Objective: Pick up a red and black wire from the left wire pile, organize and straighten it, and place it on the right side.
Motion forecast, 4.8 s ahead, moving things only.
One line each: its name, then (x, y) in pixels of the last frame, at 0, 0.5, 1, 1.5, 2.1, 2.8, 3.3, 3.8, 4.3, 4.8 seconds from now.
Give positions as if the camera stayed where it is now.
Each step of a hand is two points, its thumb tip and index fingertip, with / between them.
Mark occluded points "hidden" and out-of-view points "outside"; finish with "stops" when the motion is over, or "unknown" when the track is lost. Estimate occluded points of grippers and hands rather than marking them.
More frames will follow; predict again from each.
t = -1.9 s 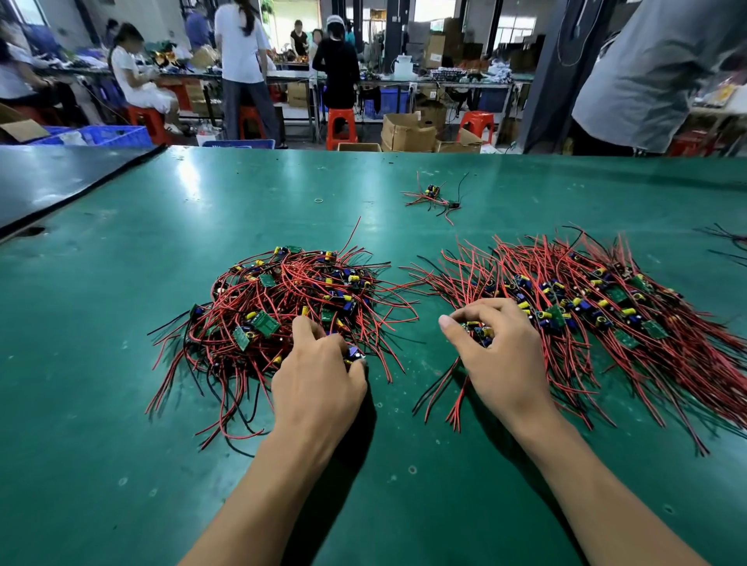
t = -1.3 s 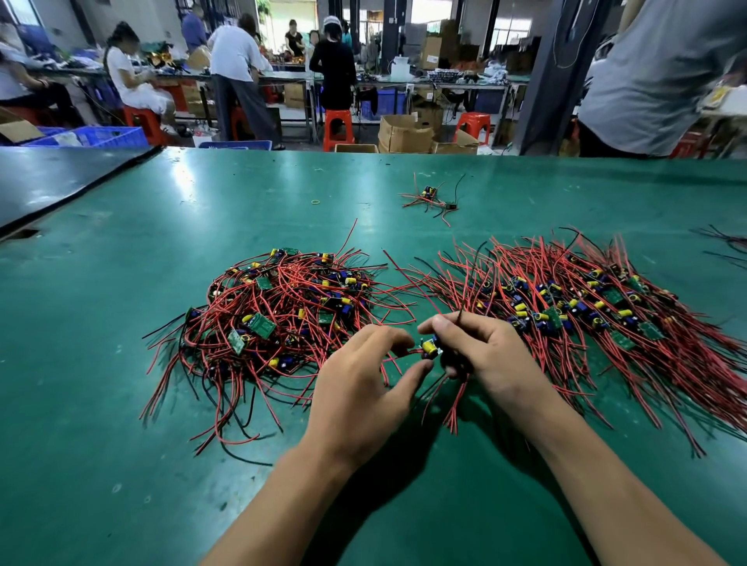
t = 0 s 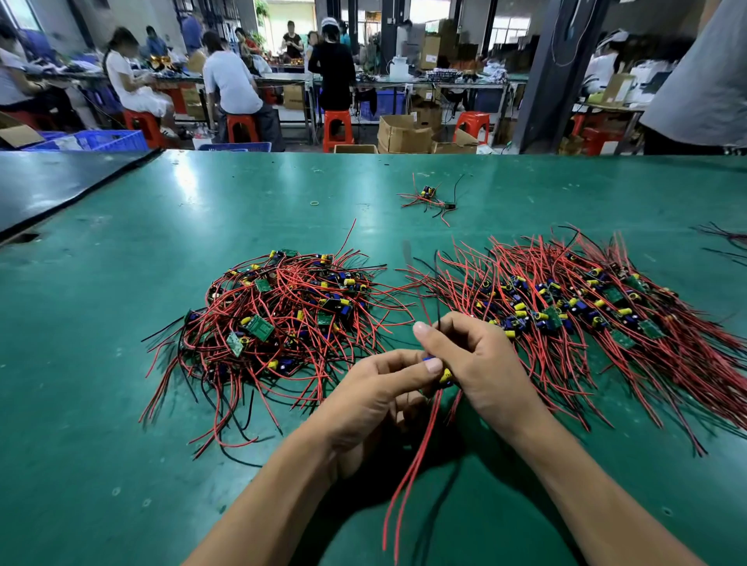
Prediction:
small circuit board with red and black wires: (440, 372) (416, 376) (405, 380) (417, 389) (402, 382) (411, 385) (405, 383) (388, 350) (401, 331) (401, 347)
left hand: (446, 370)/(440, 368) (425, 369)/(428, 368) (412, 357)/(413, 369) (434, 365)/(430, 372) (415, 357)/(421, 360) (429, 364)/(440, 367) (419, 352)/(427, 360) (389, 324)/(394, 313) (395, 320)/(392, 311) (403, 321)/(416, 353)
right hand: (416, 326)/(437, 361) (434, 311)/(428, 333) (402, 339)/(401, 358) (472, 294)/(468, 306) (415, 336)/(405, 338) (474, 293)/(479, 297) (480, 288)/(477, 302) (424, 319)/(432, 338) (402, 337)/(408, 352) (410, 339)/(409, 368)

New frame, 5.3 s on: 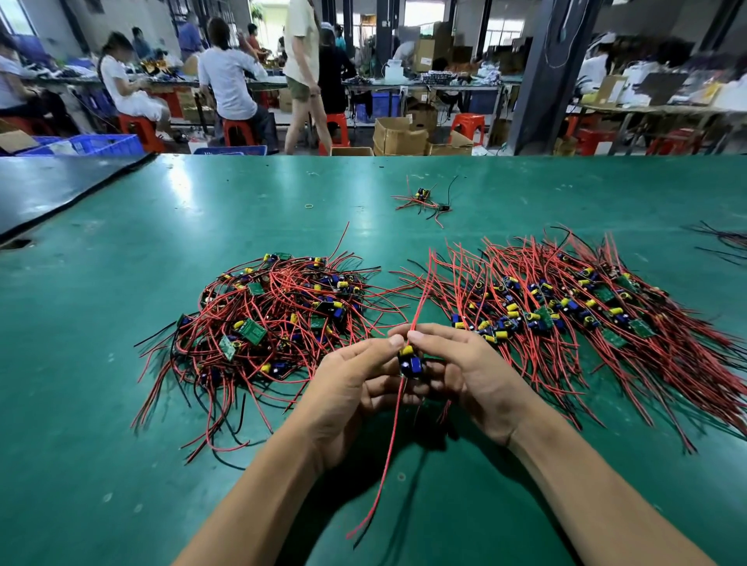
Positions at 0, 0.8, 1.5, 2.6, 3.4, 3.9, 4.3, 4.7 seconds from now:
small circuit board with red and black wires: (411, 363) (414, 402) (402, 389) (416, 345) hidden hidden hidden hidden
small circuit board with red and black wires: hidden hidden hidden hidden (326, 329) (392, 317) (431, 321) (397, 353)
left hand: (406, 344)/(419, 345) (429, 384)/(428, 399) (412, 365)/(420, 383) (362, 309)/(396, 307) (334, 342)/(332, 318) (392, 346)/(388, 339) (418, 349)/(417, 359) (382, 324)/(404, 337)
right hand: (403, 339)/(388, 339) (448, 307)/(429, 327) (410, 332)/(399, 347) (392, 347)/(400, 321) (407, 355)/(411, 347) (404, 352)/(419, 303) (426, 324)/(422, 306) (402, 369)/(382, 338)

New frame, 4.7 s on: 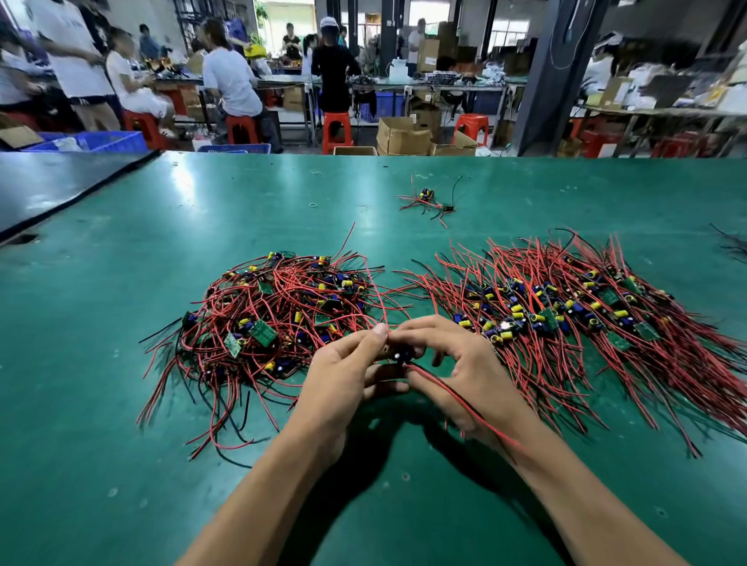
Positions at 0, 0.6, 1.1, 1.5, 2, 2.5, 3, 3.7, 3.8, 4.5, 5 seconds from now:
small circuit board with red and black wires: (402, 354) (417, 384) (413, 391) (408, 397) (414, 411) (407, 412) (409, 419) (403, 412) (403, 392) (395, 327) (399, 347)
left hand: (387, 324)/(410, 337) (418, 354)/(432, 354) (420, 366)/(428, 377) (420, 372)/(434, 384) (438, 387)/(443, 400) (423, 372)/(430, 389) (430, 384)/(426, 401) (423, 370)/(427, 386) (411, 356)/(418, 371) (370, 314)/(374, 320) (392, 323)/(412, 358)
right hand: (407, 369)/(387, 338) (412, 339)/(393, 348) (407, 348)/(412, 351) (411, 346)/(399, 349) (459, 302)/(457, 316) (412, 342)/(404, 355) (467, 300)/(457, 322) (479, 291)/(450, 310) (477, 288)/(437, 313) (417, 322)/(403, 360) (414, 338)/(412, 368)

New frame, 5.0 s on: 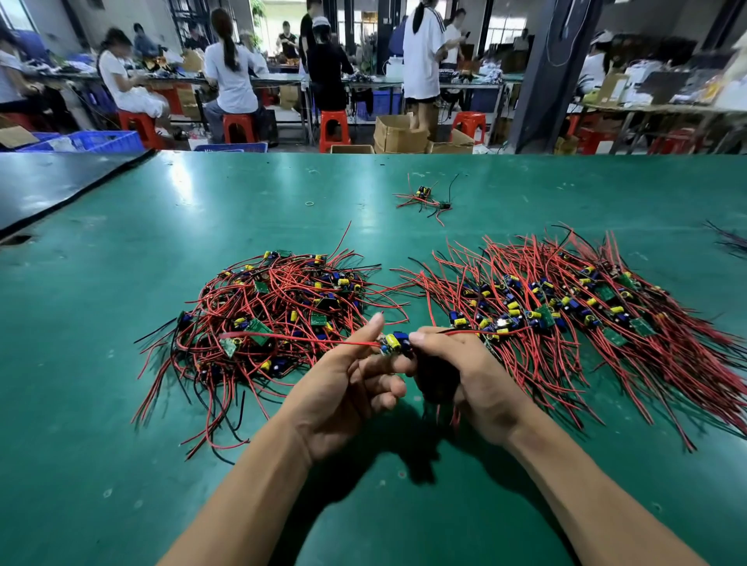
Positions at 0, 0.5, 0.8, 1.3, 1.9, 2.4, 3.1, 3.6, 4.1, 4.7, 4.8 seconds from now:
small circuit board with red and black wires: (396, 344) (421, 362) (415, 393) (403, 401) (401, 399) (406, 406) (407, 376) (410, 348) (466, 326) hidden hidden
left hand: (388, 321)/(409, 355) (417, 358)/(434, 354) (415, 373)/(425, 377) (420, 384)/(427, 392) (416, 367)/(421, 384) (432, 383)/(433, 398) (400, 329)/(420, 358) (349, 304)/(400, 315) (348, 329)/(351, 316) (378, 355)/(380, 338) (383, 351)/(390, 332)
right hand: (411, 335)/(408, 365) (415, 330)/(398, 332) (404, 347)/(384, 353) (420, 338)/(407, 350) (405, 340)/(397, 363) (458, 303)/(440, 323) (484, 279)/(441, 306) (396, 347)/(399, 326) (435, 329)/(448, 304) (413, 352)/(418, 352) (411, 354)/(418, 355)

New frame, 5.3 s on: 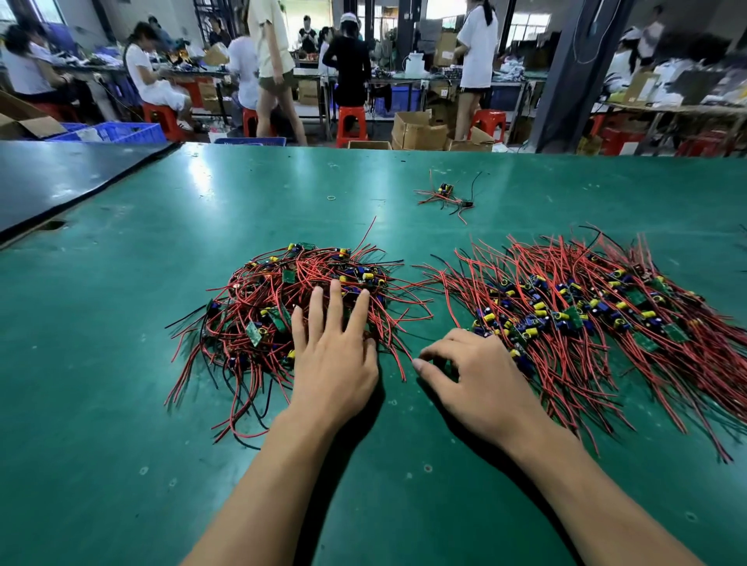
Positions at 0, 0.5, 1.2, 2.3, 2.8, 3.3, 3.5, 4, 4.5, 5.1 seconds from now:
small circuit board with red and black wires: hidden hidden (359, 311) (414, 366) (421, 381) (416, 386) (416, 390) (416, 390) (414, 387) (402, 384)
left hand: (372, 333)/(360, 286) (371, 335)/(370, 310) (347, 320)/(361, 305) (418, 345)/(423, 353) (431, 367)/(438, 369) (427, 358)/(435, 366) (427, 363)/(429, 373) (429, 363)/(430, 374) (435, 368)/(435, 374) (429, 358)/(437, 365)
right hand: (416, 359)/(418, 359) (419, 358)/(420, 358) (354, 304)/(354, 289) (416, 343)/(406, 330) (433, 333)/(433, 346) (421, 342)/(406, 346) (421, 338)/(414, 362) (431, 335)/(421, 343) (472, 299)/(464, 311) (448, 315)/(434, 312)

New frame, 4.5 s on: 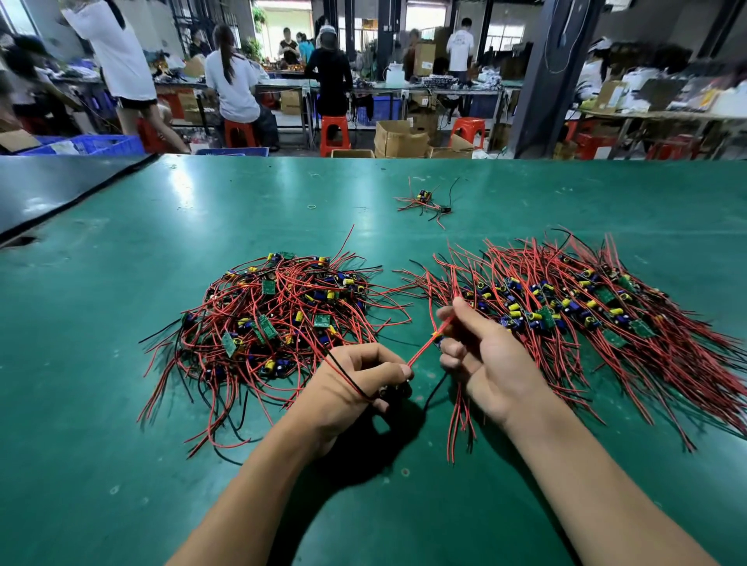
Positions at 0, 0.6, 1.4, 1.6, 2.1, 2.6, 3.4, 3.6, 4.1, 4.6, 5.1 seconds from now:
small circuit board with red and black wires: (391, 391) (379, 388) (389, 388) (390, 391) (391, 392) (386, 395) (357, 375) (387, 399) (390, 370) (387, 333) (413, 373)
left hand: (411, 371)/(411, 377) (404, 362)/(412, 368) (413, 364)/(414, 372) (410, 368)/(415, 371) (413, 370)/(414, 377) (412, 372)/(413, 377) (387, 354)/(392, 359) (412, 376)/(412, 383) (386, 339)/(387, 346) (377, 320)/(373, 323) (412, 349)/(410, 356)
right hand: (446, 301)/(438, 313) (421, 319)/(408, 315) (432, 310)/(436, 324) (431, 309)/(425, 322) (426, 319)/(413, 332) (458, 306)/(448, 311) (450, 306)/(449, 320) (446, 314)/(449, 328) (425, 329)/(425, 316) (403, 327)/(400, 347) (400, 331)/(395, 355)

